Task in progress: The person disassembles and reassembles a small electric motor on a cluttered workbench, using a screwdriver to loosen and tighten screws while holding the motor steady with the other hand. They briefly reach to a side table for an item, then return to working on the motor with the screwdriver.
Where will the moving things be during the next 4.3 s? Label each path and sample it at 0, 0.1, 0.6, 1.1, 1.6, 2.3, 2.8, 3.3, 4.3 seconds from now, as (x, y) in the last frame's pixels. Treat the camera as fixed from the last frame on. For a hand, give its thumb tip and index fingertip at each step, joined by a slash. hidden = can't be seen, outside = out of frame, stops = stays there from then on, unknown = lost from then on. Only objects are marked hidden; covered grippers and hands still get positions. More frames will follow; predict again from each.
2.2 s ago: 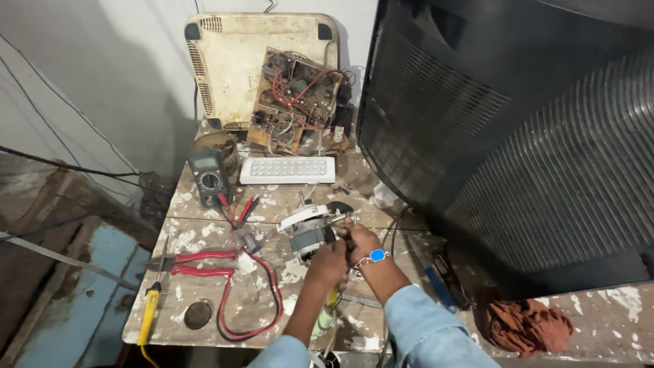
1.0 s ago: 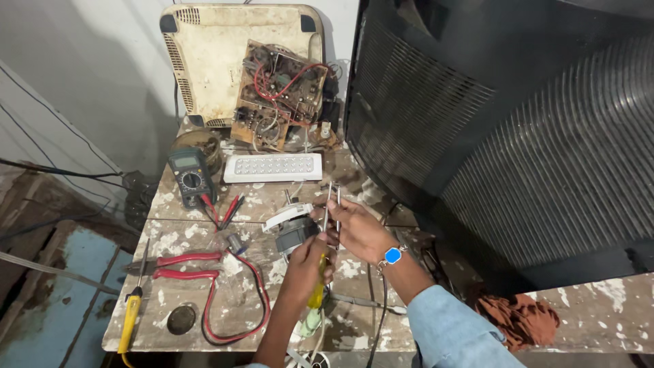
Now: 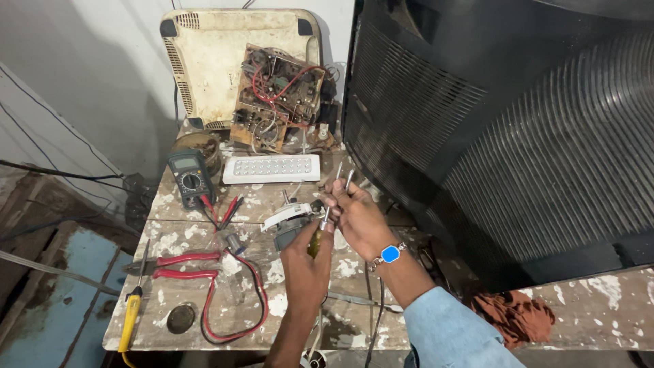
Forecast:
yellow-handled screwdriver: (315, 245) (314, 246) (314, 259) (307, 250) (311, 255) (306, 246) (310, 244) (303, 237) (317, 234)
steel screwdriver bit: (336, 182) (337, 181) (323, 185) (323, 186) (321, 189) (326, 187) (331, 188) (316, 178) (334, 177)
steel screwdriver bit: (341, 194) (341, 194) hidden hidden hidden (336, 218) (344, 225) (340, 229) (354, 199)
left hand: (328, 228)/(328, 222) (328, 226)/(332, 226) (328, 237)/(334, 245) (322, 251)/(314, 262) (330, 259)/(313, 270) (318, 241)/(313, 247) (322, 243)/(317, 252) (318, 238)/(314, 249) (334, 242)/(326, 256)
right hand: (334, 182)/(328, 192) (337, 181)/(327, 190) (323, 221)/(308, 222) (315, 222)/(302, 226) (318, 223)/(300, 233) (308, 221)/(301, 226) (316, 223)/(315, 224) (324, 219)/(312, 215) (331, 185)/(324, 189)

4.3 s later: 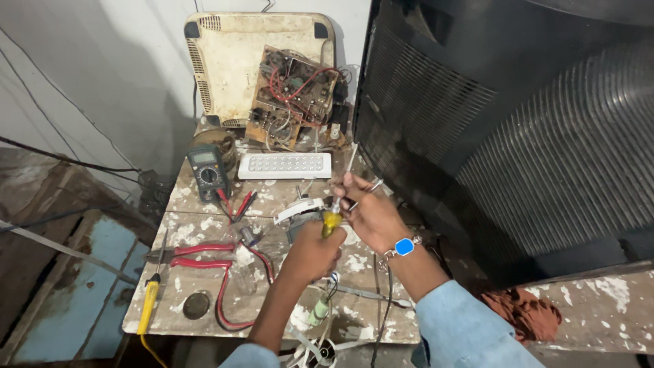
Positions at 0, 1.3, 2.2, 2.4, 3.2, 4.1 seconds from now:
yellow-handled screwdriver: (329, 227) (324, 300) (329, 290) (325, 281) (335, 262) (328, 281)
steel screwdriver bit: (347, 172) (363, 253) (362, 270) stops
steel screwdriver bit: (366, 194) (367, 250) (366, 217) (360, 208) (359, 191) (340, 200)
left hand: (345, 235)/(338, 249) (326, 282)/(337, 286) (343, 261)/(355, 256) (338, 248)/(352, 243) (345, 237)/(354, 221) (329, 240)/(341, 222)
right hand: (343, 181)/(337, 184) (356, 255)/(371, 256) (371, 205)/(366, 205) (368, 192)/(363, 190) (366, 170)/(362, 168) (337, 189)/(329, 191)

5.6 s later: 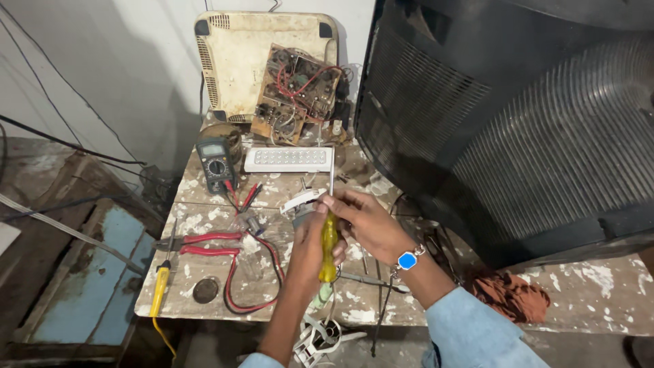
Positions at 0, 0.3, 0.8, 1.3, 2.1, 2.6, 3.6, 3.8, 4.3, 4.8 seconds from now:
yellow-handled screwdriver: (329, 245) (322, 230) (330, 226) (338, 223) (342, 226) (339, 218) (347, 223) (358, 228) (375, 275) (367, 269)
steel screwdriver bit: (332, 176) (302, 172) (294, 167) (302, 169) (302, 168) (294, 169) (311, 178) (316, 190) (354, 244) (339, 226)
small electric motor: (305, 210) (305, 210) (305, 210) (305, 210) (305, 210) (305, 210) (305, 210) (305, 210) (316, 216) (310, 243)
left hand: (320, 202)/(339, 222) (301, 198)/(321, 197) (306, 193)/(323, 192) (321, 196)/(327, 191) (323, 196)/(334, 194) (315, 192)/(329, 190) (331, 201)/(344, 202) (338, 212)/(336, 205) (332, 264)/(310, 203) (338, 265)/(315, 204)
right hand: (329, 200)/(318, 202) (330, 222)/(322, 216) (333, 228)/(328, 244) (328, 233)/(329, 242) (348, 216)/(333, 233) (346, 213)/(334, 228) (352, 221)/(344, 235) (354, 230)/(348, 230) (366, 278)/(371, 270) (358, 277)/(360, 249)

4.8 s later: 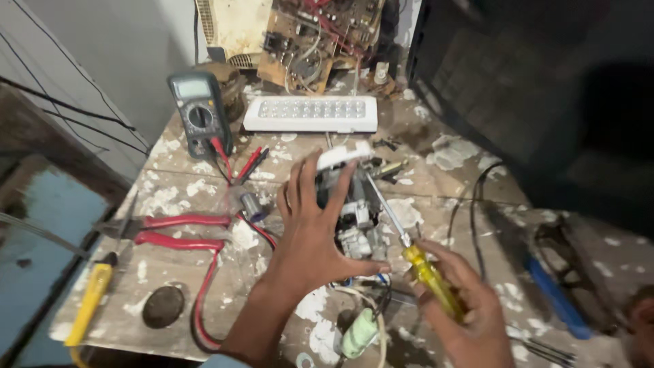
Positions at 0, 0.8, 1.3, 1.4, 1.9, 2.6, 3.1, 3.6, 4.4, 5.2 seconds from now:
yellow-handled screwdriver: (433, 280) (426, 281) (411, 292) (410, 290) (413, 292) (414, 290) (410, 285) (412, 290) (417, 278) (404, 284)
steel screwdriver bit: (386, 206) (380, 224) (373, 228) (373, 226) (376, 227) (376, 225) (372, 221) (375, 224) stops
small electric motor: (347, 192) (351, 284) (343, 282) (343, 283) (344, 282) (341, 280) (339, 284) (340, 282) (340, 290) (330, 282)
left hand: (385, 270)/(350, 163) (383, 231)/(348, 151) (382, 236)/(348, 153) (381, 235)/(349, 152) (383, 233)/(349, 151) (387, 233)/(348, 151) (384, 235)/(349, 152) (386, 234)/(348, 152) (387, 236)/(348, 154) (383, 243)/(345, 154)
right hand: (418, 292)/(421, 246) (415, 293)/(415, 248) (399, 303)/(404, 255) (396, 301)/(401, 257) (396, 300)/(402, 255) (396, 297)/(404, 252) (395, 298)/(401, 254) (396, 298)/(404, 254) (401, 291)/(413, 243) (394, 286)/(403, 251)

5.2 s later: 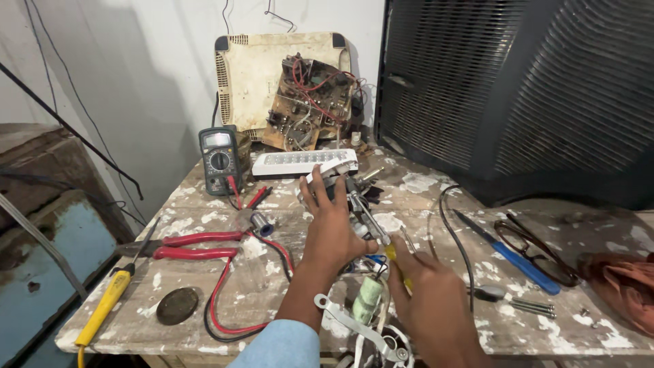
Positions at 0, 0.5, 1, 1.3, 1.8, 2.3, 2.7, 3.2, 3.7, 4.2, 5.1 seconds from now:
yellow-handled screwdriver: (400, 266) (419, 254) (411, 273) (411, 272) (410, 269) (406, 265) (405, 269) (409, 267) (398, 265) (407, 267) (408, 270)
left hand: (377, 249)/(338, 175) (376, 247)/(338, 174) (344, 187)/(321, 150) (354, 145)/(335, 148) (357, 177)/(338, 159) stops
right hand: (391, 268)/(394, 237) (410, 266)/(411, 233) (408, 253)/(402, 268) (401, 251)/(404, 275) (395, 252)/(396, 274) (393, 263)/(397, 246) (392, 268)/(401, 233) (403, 255)/(401, 257) (390, 259)/(391, 250) (391, 263)/(399, 249) (395, 276)/(399, 226)

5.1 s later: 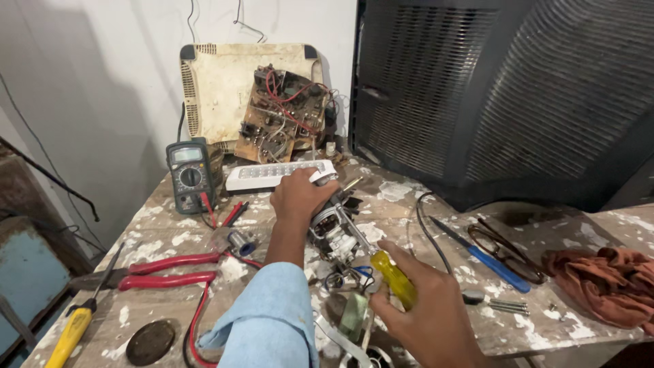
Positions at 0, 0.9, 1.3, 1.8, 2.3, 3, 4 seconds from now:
yellow-handled screwdriver: (392, 278) (383, 281) (382, 275) (387, 262) (393, 267) (394, 263) (413, 264)
steel screwdriver bit: (355, 229) (351, 231) (353, 231) (354, 229) (357, 226) (359, 227) (390, 203)
left hand: (335, 185)/(314, 171) (339, 190)/(320, 169) (338, 190)/(310, 179) (336, 188)/(309, 178) (333, 185)/(306, 181) (336, 193)/(314, 184) (324, 229)/(291, 195)
right hand: (381, 285)/(382, 236) (378, 269)/(374, 274) (370, 271)/(372, 261) (378, 265)/(376, 258) (379, 274)/(383, 251) (421, 277)/(376, 243) (411, 252)/(401, 236)

